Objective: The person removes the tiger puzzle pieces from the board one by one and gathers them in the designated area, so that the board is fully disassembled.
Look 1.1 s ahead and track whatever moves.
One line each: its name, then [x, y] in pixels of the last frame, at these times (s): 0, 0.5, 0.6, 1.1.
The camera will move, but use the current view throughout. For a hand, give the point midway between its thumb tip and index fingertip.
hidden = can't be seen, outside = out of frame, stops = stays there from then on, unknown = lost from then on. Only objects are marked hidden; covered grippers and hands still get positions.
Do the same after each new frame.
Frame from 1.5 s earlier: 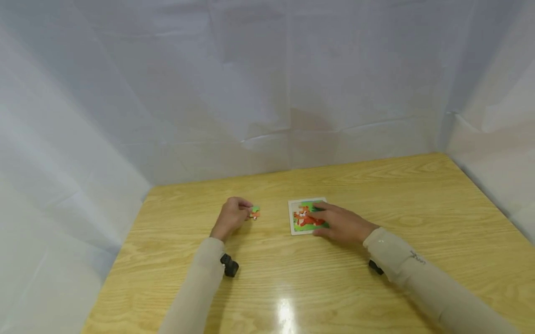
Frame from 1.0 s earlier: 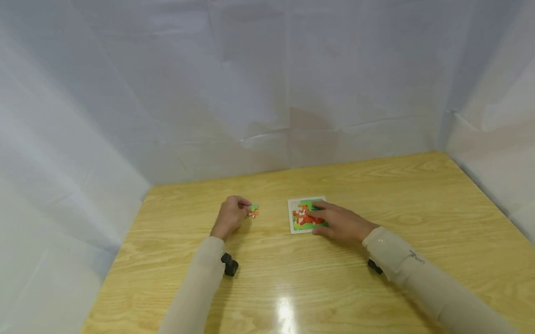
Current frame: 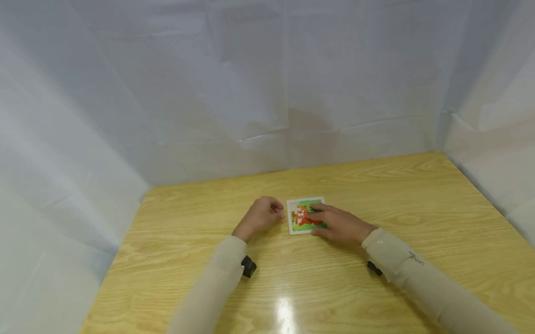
left hand: [277, 211] [288, 215] stops

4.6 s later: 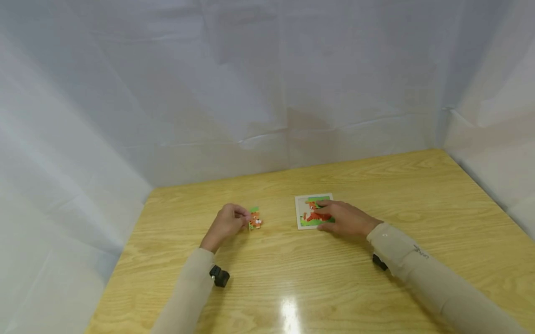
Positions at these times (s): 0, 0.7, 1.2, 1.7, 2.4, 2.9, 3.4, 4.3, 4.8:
puzzle piece with tiger paws: [306, 221] [306, 221] [306, 221] [306, 221] [306, 221] [306, 221] [302, 224] [301, 223] [288, 221]
left hand: [244, 216] [245, 220] [246, 219] [250, 216] [281, 215] [290, 219] [291, 221] [289, 217] [277, 214]

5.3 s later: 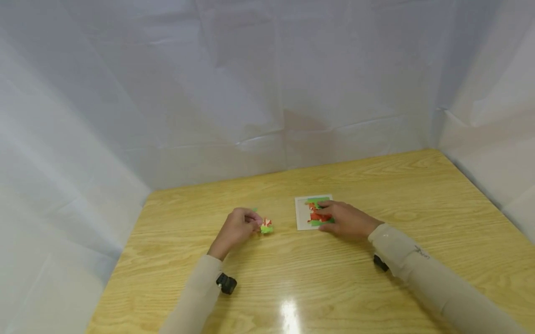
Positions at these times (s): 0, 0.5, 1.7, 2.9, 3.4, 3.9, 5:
square tiger puzzle board: [315, 212] [318, 211] [317, 213] [303, 220] stops
puzzle piece with tiger paws: [267, 226] [255, 236] [255, 241] hidden hidden hidden hidden
green puzzle piece with orange patch: [313, 202] [313, 202] [313, 202] [313, 202] [313, 202] [299, 209] [301, 208]
left hand: [256, 221] [244, 230] [244, 236] [282, 212] [285, 210] stops
right hand: [309, 219] [312, 218] [311, 220] [299, 227] stops

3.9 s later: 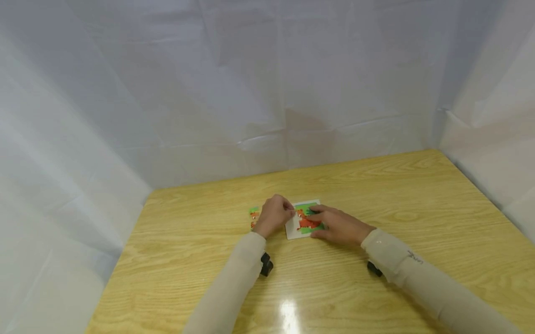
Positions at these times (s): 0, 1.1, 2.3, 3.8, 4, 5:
green puzzle piece with orange patch: [302, 209] [303, 208] [272, 207] [268, 210] [271, 210] [265, 211]
left hand: [287, 210] [287, 209] [259, 208] [255, 209] [261, 208] [295, 212]

